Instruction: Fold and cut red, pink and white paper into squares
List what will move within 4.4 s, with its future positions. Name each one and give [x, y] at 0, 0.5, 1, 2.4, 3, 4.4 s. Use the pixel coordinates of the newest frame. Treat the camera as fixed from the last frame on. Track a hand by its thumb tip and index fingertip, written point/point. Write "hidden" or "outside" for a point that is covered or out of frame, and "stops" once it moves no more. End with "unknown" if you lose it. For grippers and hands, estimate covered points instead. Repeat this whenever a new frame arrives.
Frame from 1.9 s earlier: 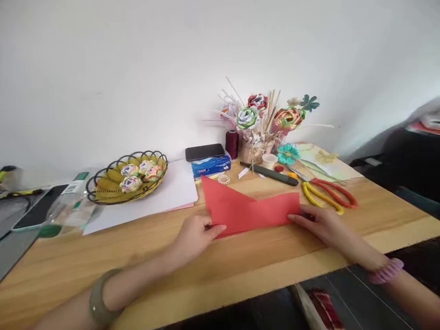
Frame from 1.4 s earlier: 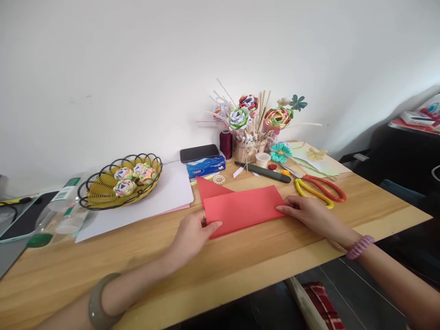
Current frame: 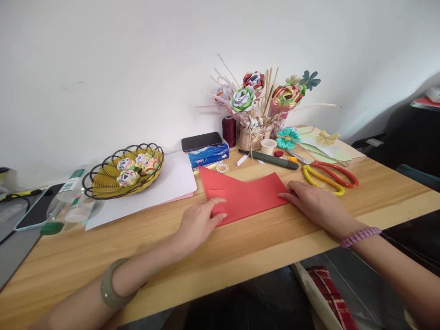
left hand: [222, 213]/[223, 202] [220, 216]/[234, 208] [223, 219]/[251, 216] [254, 200]/[276, 204] [248, 199]/[273, 206] [196, 231]/[217, 226]
right hand: [280, 193]/[292, 198] [280, 193]/[292, 197] [281, 192]/[292, 193] [282, 192]/[289, 190] [301, 218]/[279, 203] [240, 255]/[230, 222]

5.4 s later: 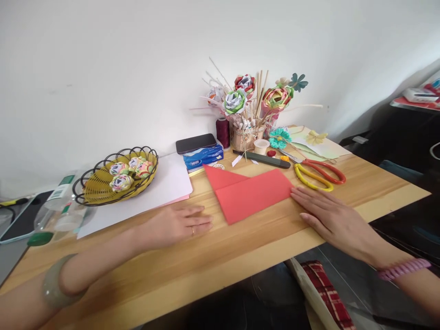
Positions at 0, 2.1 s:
large red paper sheet: [246, 193] [224, 242]
dark green utility knife: [263, 159] [308, 284]
left hand: [191, 226]/[209, 228] [245, 216]/[246, 193]
right hand: [300, 214]/[288, 192] [344, 312]/[313, 267]

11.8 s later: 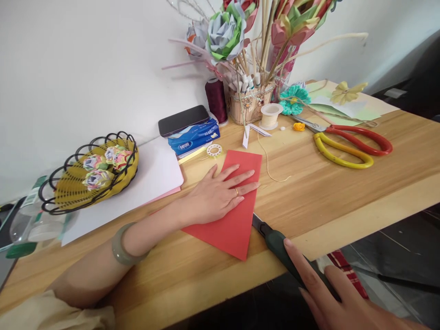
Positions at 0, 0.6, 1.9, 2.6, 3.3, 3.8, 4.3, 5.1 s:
dark green utility knife: hidden [284, 244] [282, 228] [281, 221] [281, 210] [282, 206] [281, 201] [280, 184]

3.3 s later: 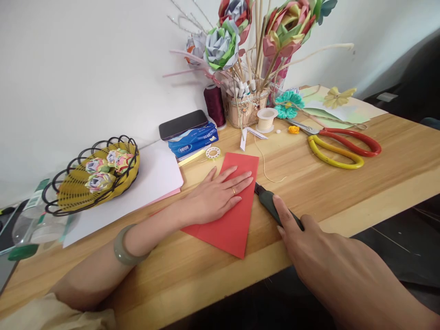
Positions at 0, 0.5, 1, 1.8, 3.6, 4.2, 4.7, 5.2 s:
large red paper sheet: [228, 219] [228, 218] [228, 219] [228, 219] [214, 230] [216, 228] [208, 234] [256, 215]
red rectangular paper strip: hidden hidden hidden hidden [405, 77] [333, 104] stops
dark green utility knife: [275, 207] [276, 204] [276, 199] [274, 183] [306, 169] stops
right hand: [321, 243]/[281, 202] [318, 238]/[281, 198] [312, 228]/[275, 192] [305, 209]/[276, 176] outside [284, 147]/[272, 144] [238, 181]/[235, 188] [281, 168]/[284, 176]

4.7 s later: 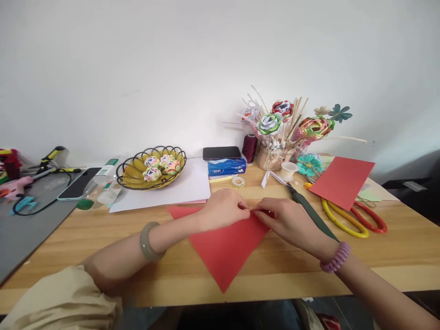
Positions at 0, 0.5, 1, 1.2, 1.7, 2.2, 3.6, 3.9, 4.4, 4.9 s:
large red paper sheet: [223, 244] [266, 242] [262, 192] [255, 195] [254, 218] [250, 229] [247, 249] [247, 248] [238, 258] [241, 226]
left hand: [245, 210]/[243, 222] [206, 207]/[204, 213] [231, 205]/[239, 197] [236, 209]/[234, 212] [254, 225]/[237, 223] [252, 228]/[236, 225] [241, 225]/[238, 203] [233, 310]/[240, 247] [176, 326]/[214, 266] [212, 235]/[219, 229]
right hand: [259, 210]/[253, 215] [294, 212]/[294, 220] [307, 194]/[305, 197] [298, 199]/[296, 197] [241, 242]/[247, 198] [247, 239]/[240, 204] [257, 270]/[243, 235] [270, 259]/[262, 233] [294, 302]/[270, 263] [286, 233]/[283, 238]

